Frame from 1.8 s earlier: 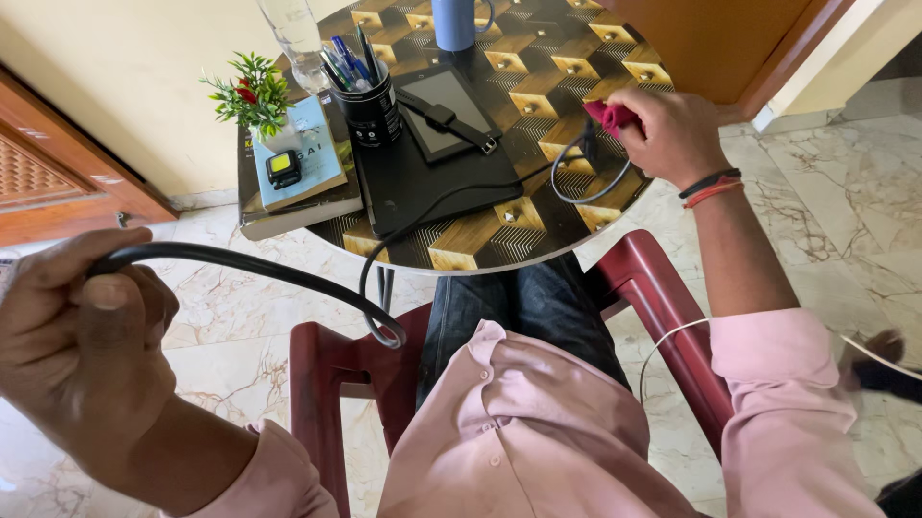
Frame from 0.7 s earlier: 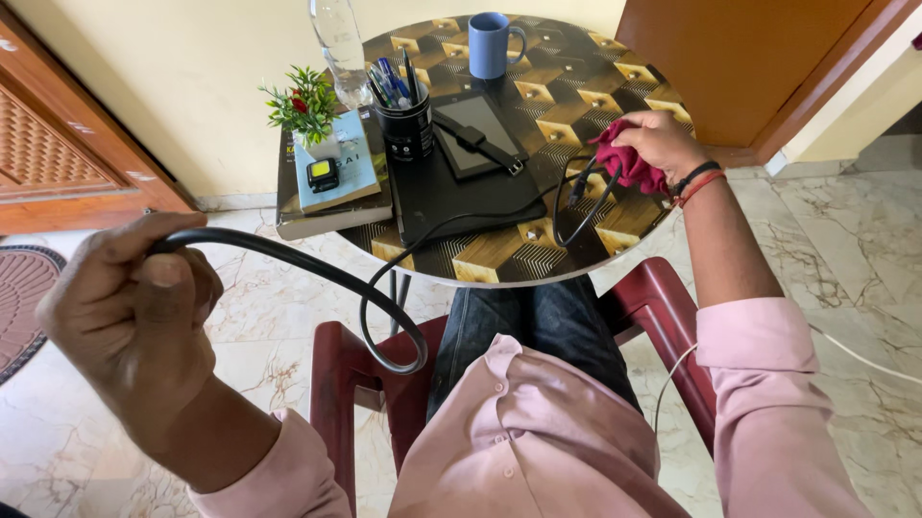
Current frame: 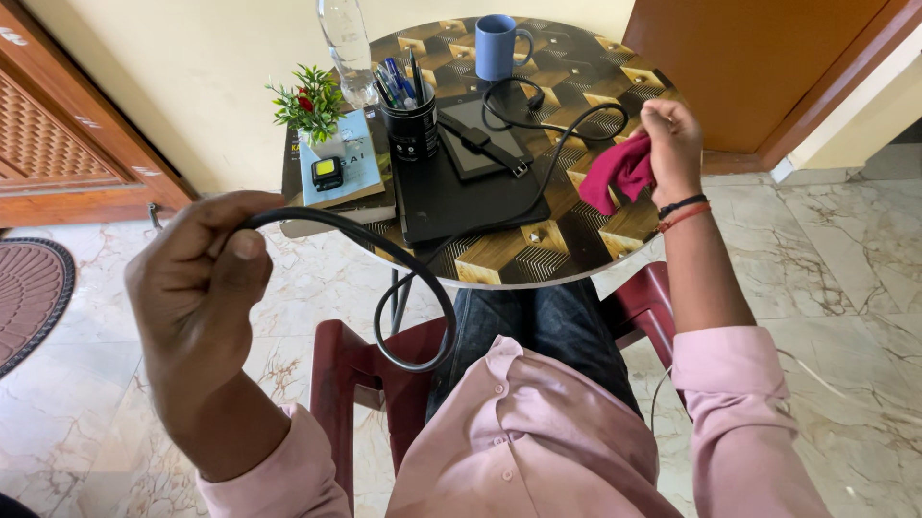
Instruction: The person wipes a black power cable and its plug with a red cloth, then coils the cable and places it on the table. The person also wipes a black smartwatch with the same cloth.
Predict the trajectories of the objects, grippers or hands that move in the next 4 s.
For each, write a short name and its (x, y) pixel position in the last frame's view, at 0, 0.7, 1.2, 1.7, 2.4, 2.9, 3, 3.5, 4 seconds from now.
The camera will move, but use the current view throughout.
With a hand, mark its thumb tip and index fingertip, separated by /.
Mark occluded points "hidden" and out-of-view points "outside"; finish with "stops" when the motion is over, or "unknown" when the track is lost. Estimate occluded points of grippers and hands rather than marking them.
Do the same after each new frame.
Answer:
black power cable with plug: (432, 256) (513, 336) (532, 330) (582, 330) (472, 262) (568, 324) (531, 349) (516, 356) (502, 340)
red cloth: (619, 173) (464, 208) (497, 233) (661, 162) (628, 128) (591, 196) (581, 209) (564, 219) (545, 244)
left hand: (254, 232)/(270, 209) (459, 256)/(449, 251) (495, 263)/(485, 254) (491, 279)/(484, 234) (621, 380)/(623, 300) (504, 260)/(546, 249) (472, 222)/(516, 222) (478, 229)/(448, 160) (542, 272)/(515, 227)
right hand: (646, 110)/(645, 107) (501, 255)/(493, 219) (489, 246)/(492, 206) (658, 145)/(670, 168) (637, 120)/(641, 145) (586, 194)/(602, 200) (573, 205)/(594, 203) (558, 214)/(575, 197) (519, 262)/(529, 213)

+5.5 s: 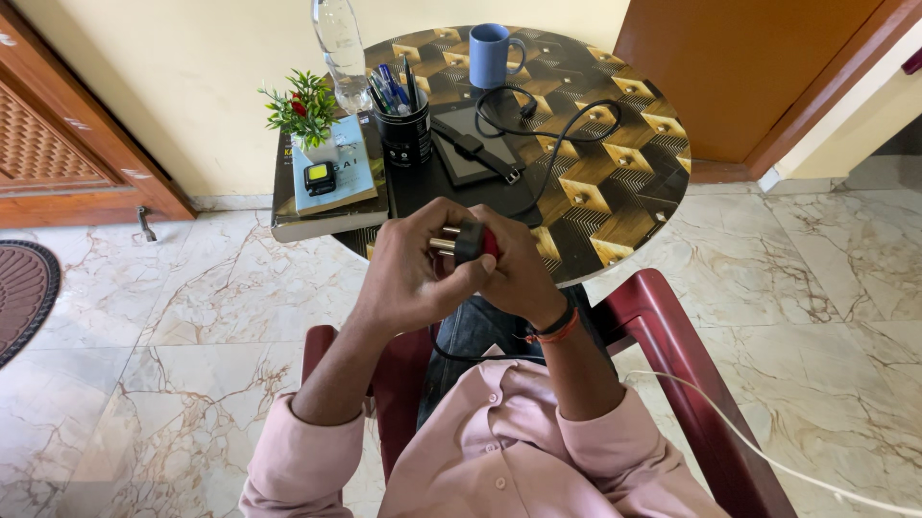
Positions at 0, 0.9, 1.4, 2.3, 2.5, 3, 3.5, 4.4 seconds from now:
black power cable with plug: (461, 357) (472, 343) (474, 267) (478, 206) (476, 202) (488, 201) (496, 181) (549, 330)
red cloth: (490, 243) (485, 236) (527, 216) (603, 176) (612, 171) (648, 162) (672, 175) (596, 210)
left hand: (485, 262)/(472, 233) (325, 244)/(327, 211) (56, 339)/(115, 285) outside outside outside outside (526, 285)/(527, 249)
right hand: (454, 256)/(459, 233) (466, 242)/(476, 227) (513, 220)/(517, 204) (590, 181)/(594, 164) (598, 170)/(605, 156) (637, 160)/(643, 146) (660, 169)/(673, 155) (595, 213)/(590, 183)

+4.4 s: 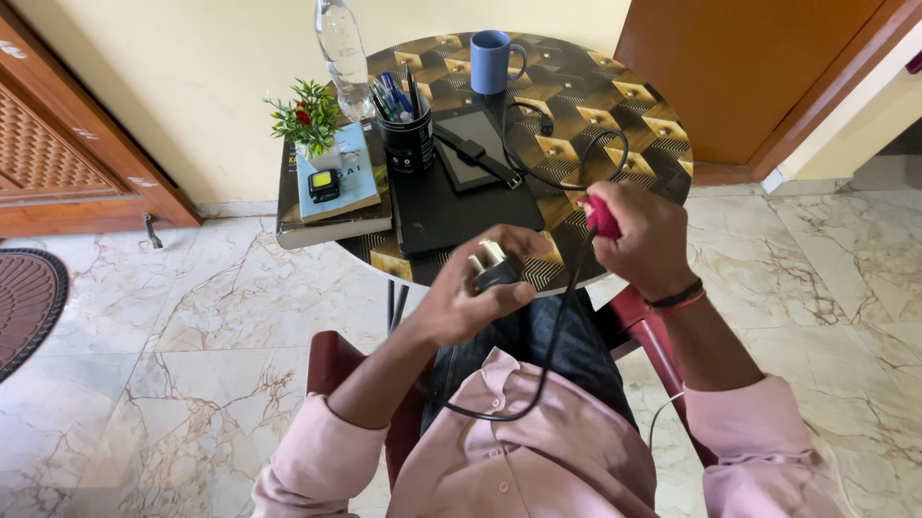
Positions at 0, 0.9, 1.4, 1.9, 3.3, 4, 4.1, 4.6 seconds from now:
black power cable with plug: (555, 338) (484, 207) (422, 191) (378, 209) (503, 224) (470, 210) (431, 199) (292, 186)
red cloth: (601, 217) (612, 209) (614, 195) (669, 166) (575, 272) (663, 183) (680, 171) (709, 164)
left hand: (532, 294)/(532, 258) (327, 264)/(355, 265) outside/(127, 291) outside/(20, 364) (559, 287)/(545, 240) (440, 226)/(410, 219) (388, 209)/(362, 210) (73, 193)/(54, 234)
right hand: (599, 221)/(594, 191) (600, 203)/(597, 182) (606, 192)/(601, 173) (659, 155)/(665, 146) (565, 273)/(562, 239) (652, 169)/(654, 156) (679, 164)/(678, 154) (696, 149)/(706, 148)

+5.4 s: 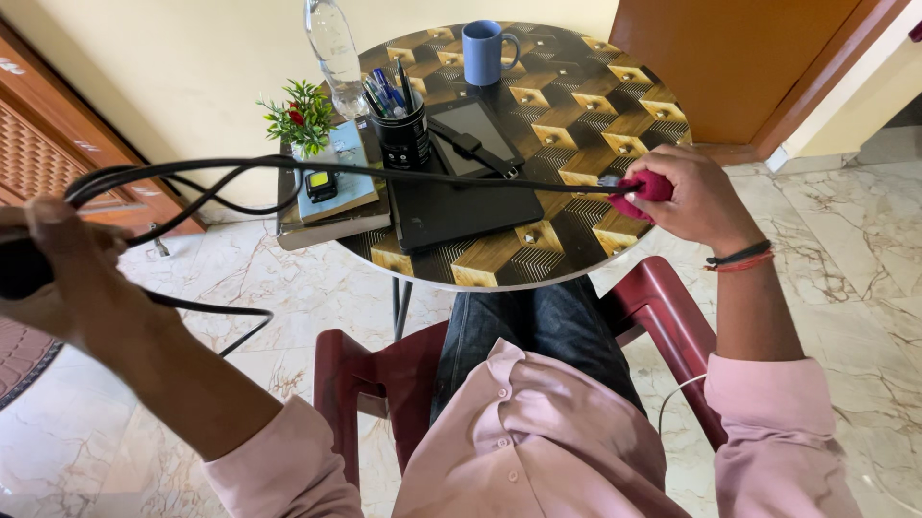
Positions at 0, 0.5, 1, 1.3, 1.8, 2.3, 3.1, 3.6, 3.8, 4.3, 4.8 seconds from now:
black power cable with plug: (281, 163) (372, 176) (545, 239) (540, 238) (545, 211) (527, 222) (568, 254) (582, 243) (581, 208) (559, 200) (562, 207)
red cloth: (643, 193) (633, 192) (598, 206) (574, 210) (643, 197) (641, 199) (638, 202) (629, 172) (632, 133) (576, 162) (557, 115)
left hand: (63, 209)/(59, 236) (337, 227)/(295, 220) (530, 272)/(521, 230) (528, 279)/(524, 231) (540, 281)/(535, 237) (557, 310)/(541, 274) (500, 289)/(478, 261) (420, 253)/(403, 225) (437, 259)/(415, 230) (459, 262)/(436, 235) (460, 224)/(434, 196)
right hand: (630, 204)/(633, 178) (631, 184)/(638, 165) (592, 217)/(587, 177) (576, 214)/(571, 203) (649, 202)/(637, 154) (537, 303)/(511, 228) (644, 191)/(643, 184) (643, 157)/(644, 149) (637, 124)/(640, 107) (574, 174)/(566, 149) (584, 97)/(581, 84)

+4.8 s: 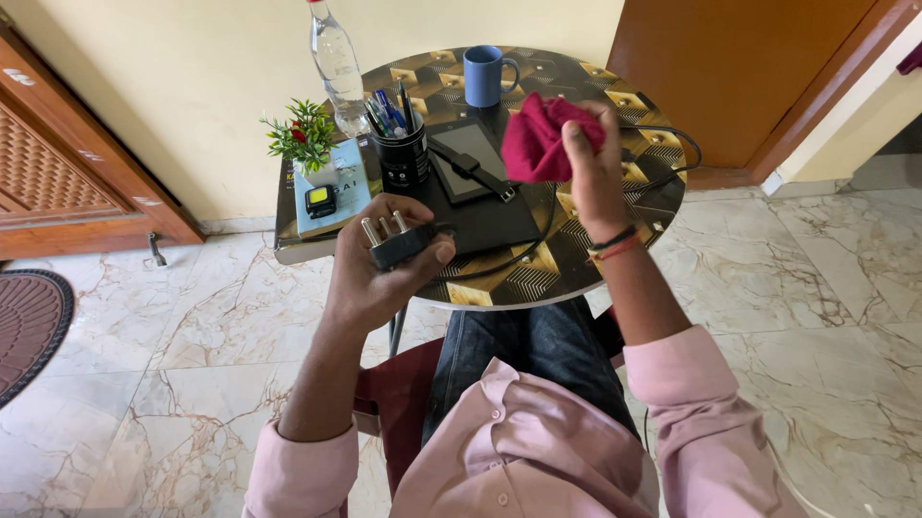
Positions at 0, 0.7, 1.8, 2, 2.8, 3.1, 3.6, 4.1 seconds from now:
black power cable with plug: (549, 230) (553, 216) (546, 212) (548, 203) (547, 206) (546, 178) (540, 182) (541, 192)
red cloth: (547, 140) (458, 236) (478, 234) (498, 235) (489, 254) (527, 229) (540, 239) (521, 256)
left hand: (450, 245)/(426, 218) (432, 245)/(421, 214) (470, 270)/(442, 232) (458, 264)/(433, 229) (466, 276)/(440, 238) (469, 255)/(446, 224) (469, 263)/(448, 230) (479, 280)/(454, 243)
right hand: (573, 123)/(570, 111) (445, 250)/(442, 212) (459, 266)/(486, 206) (521, 248)/(505, 202) (520, 227)/(495, 205) (584, 224)/(560, 199) (585, 224)/(539, 202) (575, 255)/(545, 219)

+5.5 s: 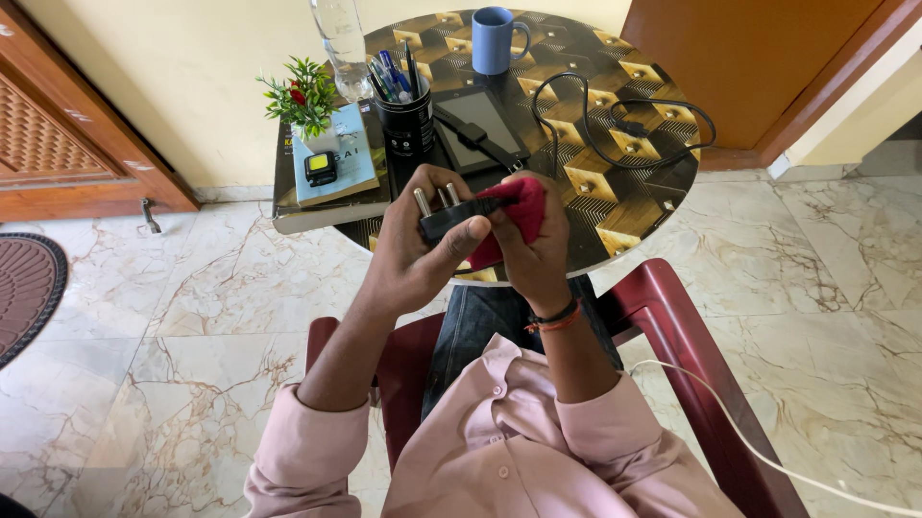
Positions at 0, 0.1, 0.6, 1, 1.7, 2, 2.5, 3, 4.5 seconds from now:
black power cable with plug: (555, 165) (556, 172) (565, 193) (577, 197) (508, 175) (505, 205) (522, 133) stops
red cloth: (514, 213) (497, 210) (441, 223) (481, 199) (545, 129) (558, 71) (471, 197) (458, 185) (492, 200)
left hand: (484, 224)/(461, 198) (474, 222)/(450, 193) (360, 201)/(337, 179) (143, 263)/(130, 226) outside (274, 221)/(240, 177) (450, 202)/(427, 151) (452, 201)/(438, 179) (443, 184)/(423, 177)
right hand: (498, 213)/(508, 188) (484, 212)/(492, 189) (434, 219)/(446, 200) (471, 197)/(478, 183) (555, 138)/(546, 121) (556, 67)/(547, 57) (455, 212)/(447, 154) (452, 214)/(449, 170) (490, 237)/(488, 200)

